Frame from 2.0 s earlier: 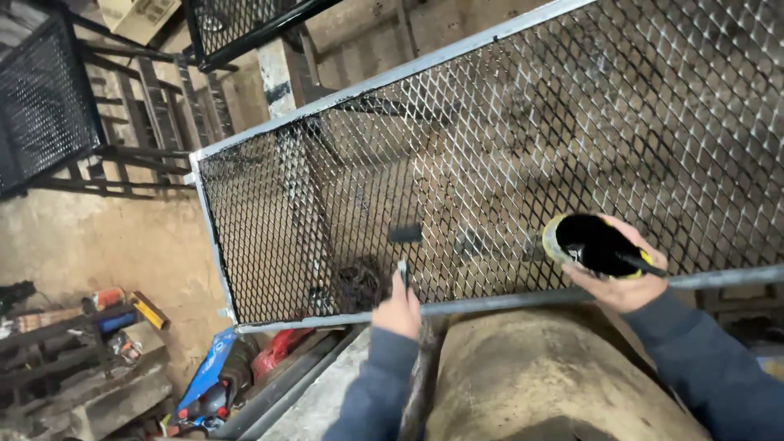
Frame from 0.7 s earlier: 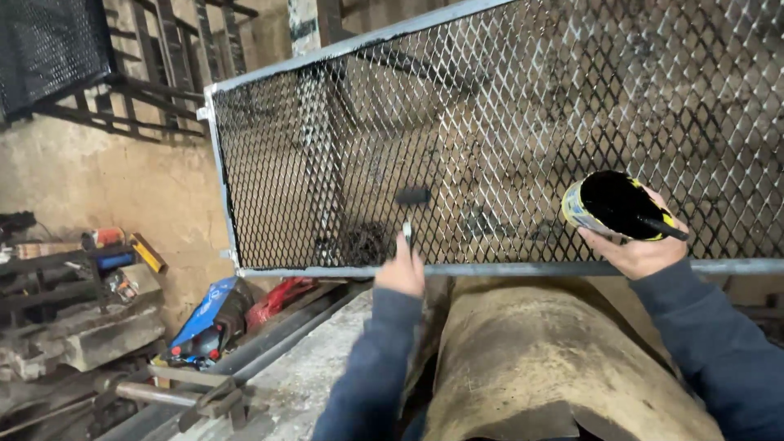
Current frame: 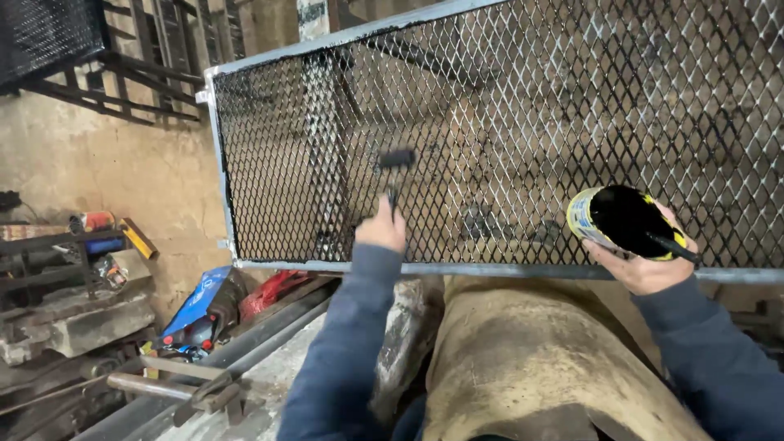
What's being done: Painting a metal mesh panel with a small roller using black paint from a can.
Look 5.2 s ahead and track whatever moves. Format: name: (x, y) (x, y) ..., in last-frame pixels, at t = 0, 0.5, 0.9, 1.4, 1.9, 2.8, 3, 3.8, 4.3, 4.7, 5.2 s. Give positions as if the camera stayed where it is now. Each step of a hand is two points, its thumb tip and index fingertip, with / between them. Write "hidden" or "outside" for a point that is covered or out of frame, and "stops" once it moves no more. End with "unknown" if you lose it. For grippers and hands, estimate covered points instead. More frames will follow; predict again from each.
small black paint roller: (392, 179) (392, 247) (392, 249) (401, 251) (410, 248) (387, 238) (393, 234) (486, 223) (568, 205) (622, 189) (611, 174)
yellow can of black paint: (619, 222) (623, 236) (621, 235) (613, 235) (616, 235) (686, 225) (720, 197) (605, 187) stops
black-handled paintbrush: (670, 245) (675, 261) (672, 261) (662, 259) (668, 260) (731, 257) (764, 229) (663, 211) (680, 209) (711, 199) (697, 182)
left hand: (398, 212)/(383, 195) (360, 272)/(368, 242) (343, 264)/(365, 242) (350, 266)/(375, 242) (360, 260)/(385, 241) (335, 251)/(361, 228) (360, 260)/(368, 236) (456, 270)/(455, 250) (532, 247)/(530, 235) (581, 236)/(589, 204) (578, 212)/(594, 190)
right hand: (590, 247)/(602, 210) (593, 257)/(625, 214) (593, 261)/(621, 212) (583, 257)/(610, 212) (586, 255)/(615, 213) (650, 243)/(701, 207) (682, 217)/(740, 178) (667, 229)/(685, 184) (677, 219)/(678, 194) (707, 212)/(726, 184) (712, 210)/(724, 178)

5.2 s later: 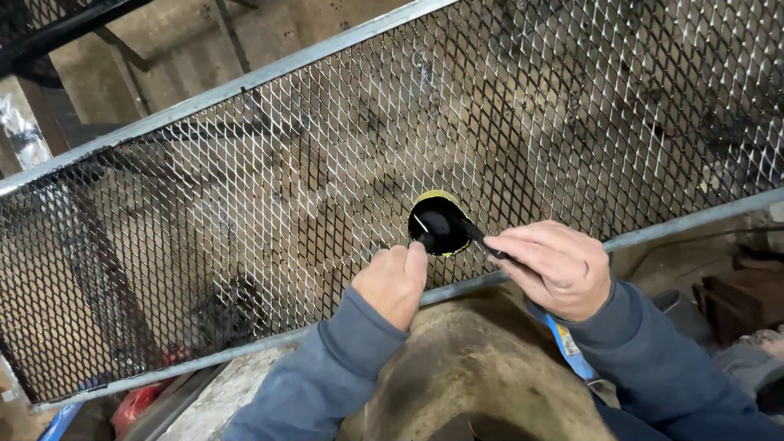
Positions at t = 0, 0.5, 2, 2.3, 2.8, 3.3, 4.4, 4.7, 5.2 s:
left hand: (410, 273)/(416, 251) (416, 261)/(417, 255) (420, 260)/(421, 253) (423, 257)/(423, 250) (423, 253)/(424, 247) (424, 257)/(426, 250) (422, 254)/(423, 244) stops

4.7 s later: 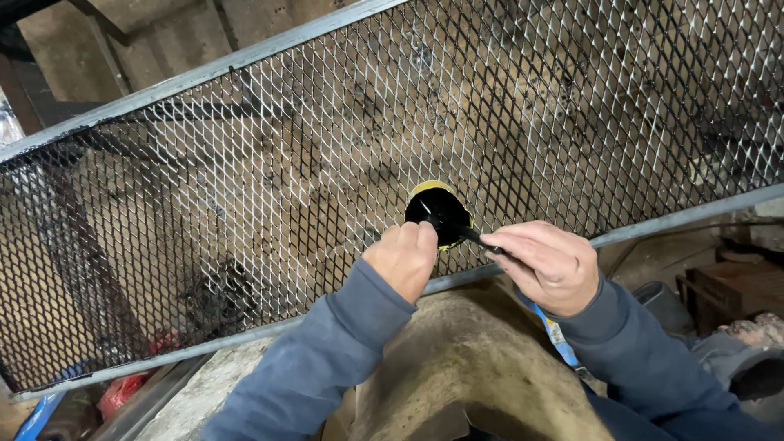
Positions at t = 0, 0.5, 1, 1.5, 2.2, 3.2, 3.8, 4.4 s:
small black paint roller: (430, 218) (428, 217) (428, 236) (299, 325) (233, 246) (233, 284) (199, 181) (186, 137)
black-handled paintbrush: (474, 236) (481, 230) (502, 251) (489, 250) (497, 239) stops
left hand: (420, 248)/(422, 237) (419, 243)/(420, 237) (411, 280)/(417, 249) (296, 365)/(274, 354) (256, 280)/(236, 266) (263, 323)/(236, 307) (228, 223)/(204, 202) (221, 184)/(195, 162)
right hand: (494, 253)/(489, 234) (498, 250)/(496, 231) (533, 270)/(536, 250) (494, 257)/(497, 246) (491, 272)/(508, 250) (571, 300)/(565, 301) (533, 310)/(540, 309) (529, 314)/(539, 308)

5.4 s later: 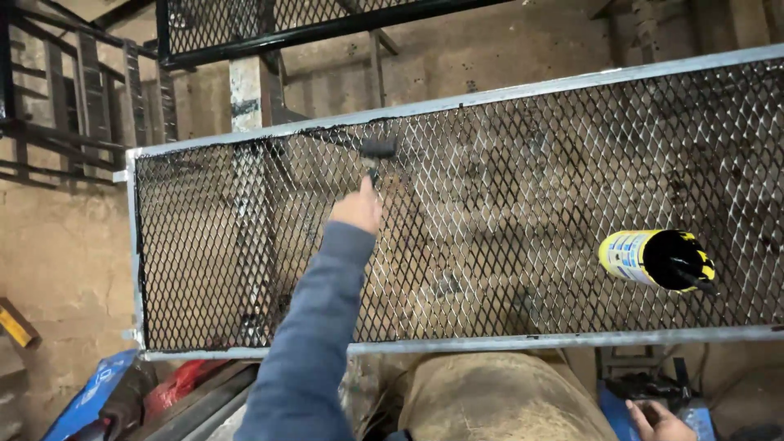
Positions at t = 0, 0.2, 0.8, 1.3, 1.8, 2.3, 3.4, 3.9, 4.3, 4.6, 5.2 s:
small black paint roller: (374, 163) (369, 164) (379, 171) (397, 258) (384, 310) (375, 343) (371, 330) (344, 327) (381, 324) (431, 319) (427, 308)
left hand: (374, 198)/(366, 175) (367, 201)/(359, 181) (382, 210)/(370, 189) (405, 303)/(388, 273) (389, 362)/(376, 330) (377, 396)/(367, 364) (321, 348)/(341, 326) (294, 351)/(315, 327) (331, 341)/(352, 319) (376, 333)/(396, 313) (377, 325)/(395, 307)
right hand: (626, 402)/(636, 403) (621, 404)/(629, 404) (620, 403)/(629, 401) (621, 403)/(628, 402) (617, 404)/(628, 398) (608, 395)/(627, 386) (605, 391)/(617, 388) (606, 392)/(618, 389) stops

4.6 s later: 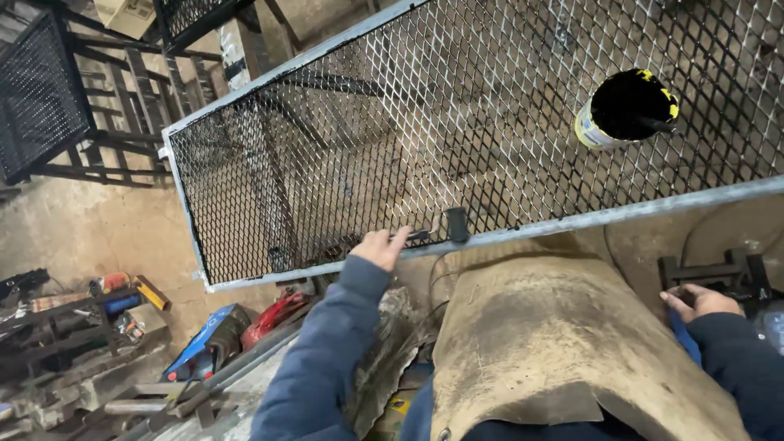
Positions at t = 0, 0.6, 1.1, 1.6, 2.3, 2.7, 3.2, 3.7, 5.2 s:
small black paint roller: (436, 230) (430, 220) (402, 213) (396, 215) (408, 234) (401, 178) (382, 121) (401, 114) (405, 46)
left hand: (384, 250)/(400, 229) (382, 241)/(398, 222) (361, 241)/(377, 217) (373, 257)/(374, 226) (421, 276)/(408, 250) (416, 210)/(403, 186) (394, 159)/(383, 137) (415, 151)/(403, 128) (417, 97)/(411, 67)
right hand: (661, 297)/(675, 294) (665, 297)/(678, 293) (666, 296)/(677, 292) (665, 291)/(675, 289) (659, 297)/(674, 292) (660, 293)/(678, 287) (660, 301)/(673, 297) (685, 302)/(701, 299) (711, 330)/(731, 328)

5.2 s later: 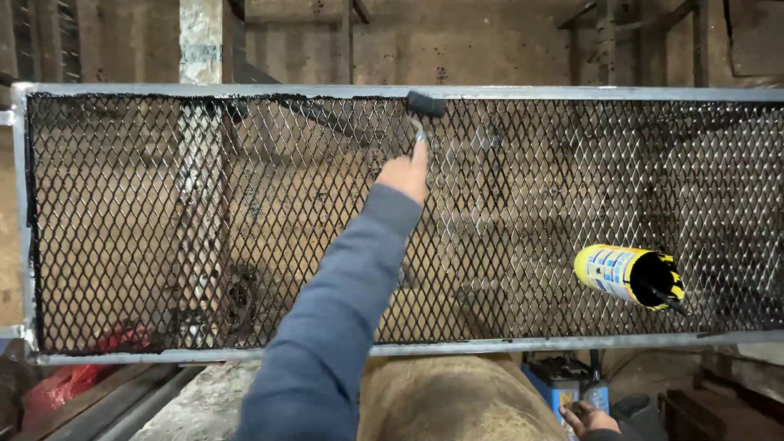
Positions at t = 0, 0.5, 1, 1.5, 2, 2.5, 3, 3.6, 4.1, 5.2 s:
small black paint roller: (420, 124) (429, 138) (436, 141) (440, 207) (435, 241) (430, 255) (424, 283) (413, 213) (427, 166) (389, 289)
left hand: (416, 178)/(419, 146) (442, 181)/(433, 155) (443, 192)/(436, 164) (454, 257)/(441, 219) (448, 298)/(434, 258) (438, 315)/(430, 274) (438, 339)/(425, 297) (426, 264)/(417, 228) (427, 220)/(426, 187) (370, 354)/(378, 317)
right hand: (559, 411)/(567, 408) (560, 415)/(567, 414) (559, 412)/(564, 410) (559, 419)/(561, 418) (565, 410)/(570, 407) (569, 406)/(580, 402) (573, 400)/(584, 394) (579, 404)/(590, 400) (589, 401)/(598, 398) (570, 395)/(579, 390)

